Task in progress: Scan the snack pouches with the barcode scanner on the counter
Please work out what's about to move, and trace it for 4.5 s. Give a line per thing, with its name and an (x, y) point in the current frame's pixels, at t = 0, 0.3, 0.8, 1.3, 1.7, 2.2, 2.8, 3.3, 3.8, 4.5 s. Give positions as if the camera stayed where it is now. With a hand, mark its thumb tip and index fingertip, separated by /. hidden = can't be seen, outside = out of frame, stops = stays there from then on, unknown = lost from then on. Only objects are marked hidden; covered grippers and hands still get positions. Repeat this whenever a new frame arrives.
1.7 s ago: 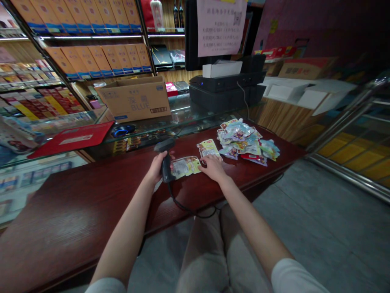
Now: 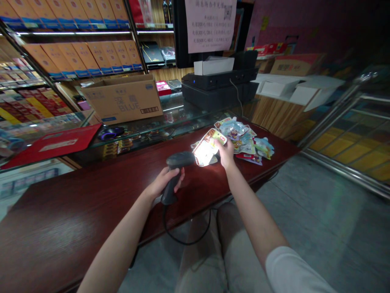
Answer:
black barcode scanner: (175, 173) (172, 169) (175, 167) (191, 156) (213, 151) (231, 153) (230, 156) stops
yellow-green snack pouch: (209, 146) (203, 147) (200, 148) (205, 148) (202, 148) (200, 148) (180, 136) (184, 137) (180, 146) (140, 169)
left hand: (180, 169)/(182, 173) (174, 164)/(182, 166) (176, 162)/(180, 165) (198, 152)/(194, 151) (218, 151)/(211, 149) (198, 154)/(187, 151) (184, 143)/(178, 140) (185, 144)/(183, 142) (178, 151)/(171, 144) (165, 167)/(154, 161)
right hand: (215, 140)/(217, 139) (211, 142)/(214, 138) (207, 150)/(208, 139) (205, 161)/(203, 155) (216, 170)/(214, 157) (230, 156)/(229, 156) (228, 158)/(221, 157) stops

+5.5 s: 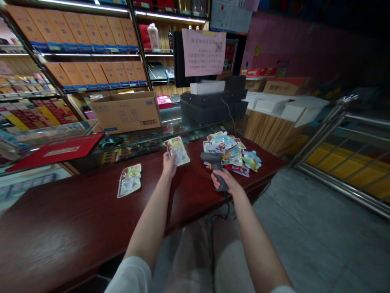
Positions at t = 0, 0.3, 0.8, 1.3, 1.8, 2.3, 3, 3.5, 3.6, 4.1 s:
black barcode scanner: (216, 168) (216, 168) (217, 168) (217, 166) (218, 166) (218, 165) (231, 162) (239, 156) (236, 159) (224, 161)
yellow-green snack pouch: (177, 151) (178, 150) (175, 155) (155, 174) (144, 176) (144, 176) (142, 180) stops
light blue spouted pouch: (221, 143) (221, 143) (221, 143) (221, 143) (221, 143) (221, 143) (221, 143) (217, 144) (216, 141) (196, 147)
left hand: (177, 153)/(171, 154) (178, 153)/(171, 153) (172, 157)/(169, 151) (160, 176)/(159, 168) (153, 179)/(150, 174) (153, 179)/(149, 174) (168, 177)/(169, 171) (217, 149)/(209, 147) (219, 147)/(210, 146) (197, 156)/(191, 155)
right hand: (213, 171)/(208, 168) (212, 172)/(208, 170) (214, 171)/(211, 169) (214, 169)/(216, 170) (215, 168)/(217, 172) (214, 165)/(217, 172) (227, 166)/(224, 164) (234, 159)/(236, 161) (231, 161)/(233, 163) (220, 163)/(223, 166)

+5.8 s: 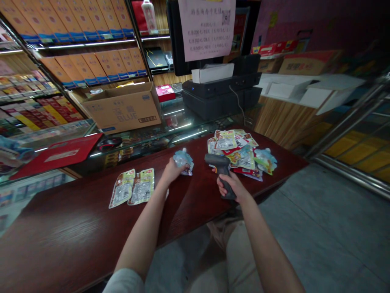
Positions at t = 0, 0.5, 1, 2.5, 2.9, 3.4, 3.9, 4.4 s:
black barcode scanner: (222, 172) (222, 172) (222, 172) (227, 171) (226, 171) (228, 170) (269, 155) (289, 138)
light blue spouted pouch: hidden (170, 168) (154, 172) (155, 177) stops
yellow-green snack pouch: (225, 140) (225, 140) (225, 140) (185, 148) (183, 147) (181, 148) (159, 173) (165, 168)
right hand: (219, 175)/(213, 170) (219, 176)/(213, 172) (219, 176)/(214, 172) (224, 174)/(224, 175) (222, 175)/(223, 175) (224, 175)/(226, 178) (263, 159)/(258, 154) (282, 141)/(279, 140)

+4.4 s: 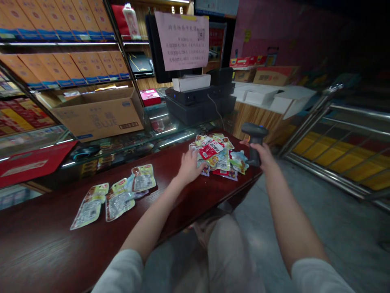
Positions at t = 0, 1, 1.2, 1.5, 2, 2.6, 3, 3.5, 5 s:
black barcode scanner: (255, 142) (230, 150) (229, 152) (212, 165) (212, 167) (215, 168) (218, 167) (220, 164) (198, 168)
red and white snack packet: (209, 151) (192, 156) (177, 154) (174, 156) (174, 158) (150, 175) (143, 183) hidden (139, 181)
yellow-green snack pouch: hidden hidden hidden hidden (164, 162) (164, 162) (164, 162) (164, 162) (158, 156)
left hand: (204, 163)/(200, 152) (194, 163)/(186, 156) (182, 152)/(179, 153) (174, 151)/(177, 153) (173, 153)/(178, 154) (153, 168)/(149, 164) (139, 176)/(140, 174) (157, 167)/(155, 162) (164, 165)/(161, 158)
right hand: (249, 145)/(247, 143) (226, 151)/(225, 150) (225, 155)/(225, 155) (211, 169)/(213, 171) (209, 172)/(214, 174) (213, 172)/(212, 171) (215, 171)/(213, 169) (218, 167)/(216, 167) (197, 171)/(196, 170)

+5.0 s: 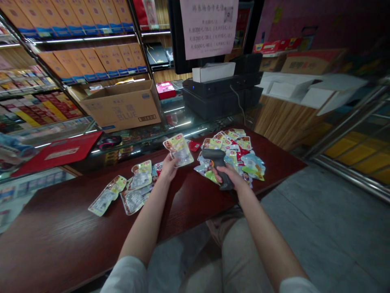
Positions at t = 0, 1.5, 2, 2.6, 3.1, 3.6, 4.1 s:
yellow-green snack pouch: (179, 150) (147, 169) (143, 174) stops
red and white snack packet: (193, 146) (193, 146) (193, 146) (191, 144) (178, 148) (173, 152) (169, 157)
left hand: (181, 159)/(178, 152) (166, 170)/(164, 158) (170, 175)/(162, 170) (194, 147)/(183, 143) (178, 150)/(175, 148) (175, 152)/(174, 149) (168, 157)/(167, 154)

